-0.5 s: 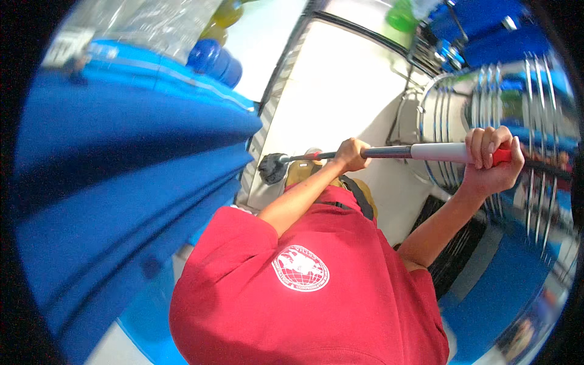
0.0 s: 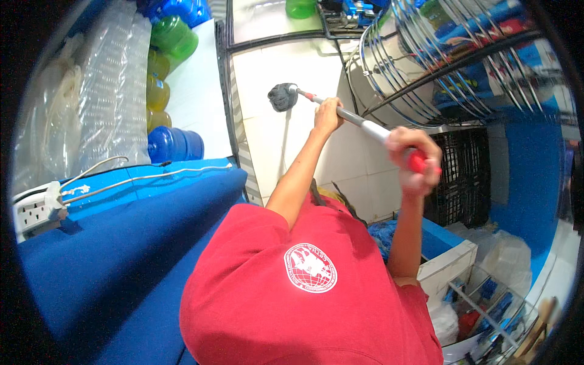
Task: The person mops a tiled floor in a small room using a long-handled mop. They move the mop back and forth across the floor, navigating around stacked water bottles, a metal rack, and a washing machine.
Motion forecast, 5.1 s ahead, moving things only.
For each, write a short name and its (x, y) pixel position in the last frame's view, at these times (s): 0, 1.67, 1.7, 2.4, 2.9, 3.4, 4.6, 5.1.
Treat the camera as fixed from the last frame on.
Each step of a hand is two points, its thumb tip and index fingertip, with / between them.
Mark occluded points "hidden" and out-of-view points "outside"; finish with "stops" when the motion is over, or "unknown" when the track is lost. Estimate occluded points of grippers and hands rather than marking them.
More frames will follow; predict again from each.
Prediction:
long-handled mop with grey and red handle: (343, 113) (302, 97) (301, 96) (336, 211) (328, 282) (350, 255) (335, 274) (350, 225)
left hand: (343, 115)/(340, 110) (305, 124)/(305, 117) (302, 124)/(304, 116) (326, 230)/(331, 230) (298, 293)/(300, 291) (338, 243)/(342, 241) (313, 288)/(316, 285) (339, 251)/(343, 248)
right hand: (430, 157)/(399, 145) (292, 159)/(300, 141) (291, 156)/(299, 138) (339, 323)/(361, 308) outside (325, 332)/(342, 323) outside (368, 346)/(377, 337)

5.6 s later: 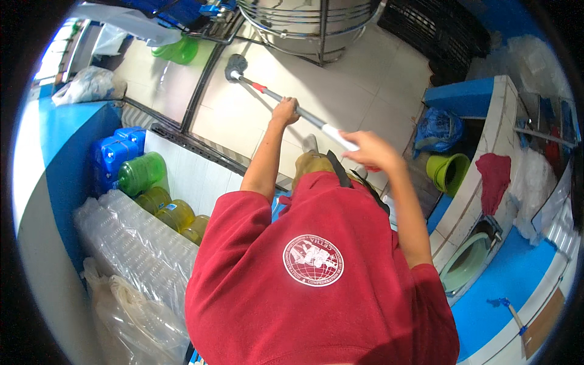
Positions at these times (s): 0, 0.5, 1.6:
long-handled mop with grey and red handle: (294, 108) (272, 104) (405, 178)
left hand: (296, 113)/(296, 106) (304, 131)/(300, 124) (427, 219)/(430, 213)
right hand: (347, 157)/(344, 137) (344, 173)/(327, 148) (469, 257)/(470, 238)

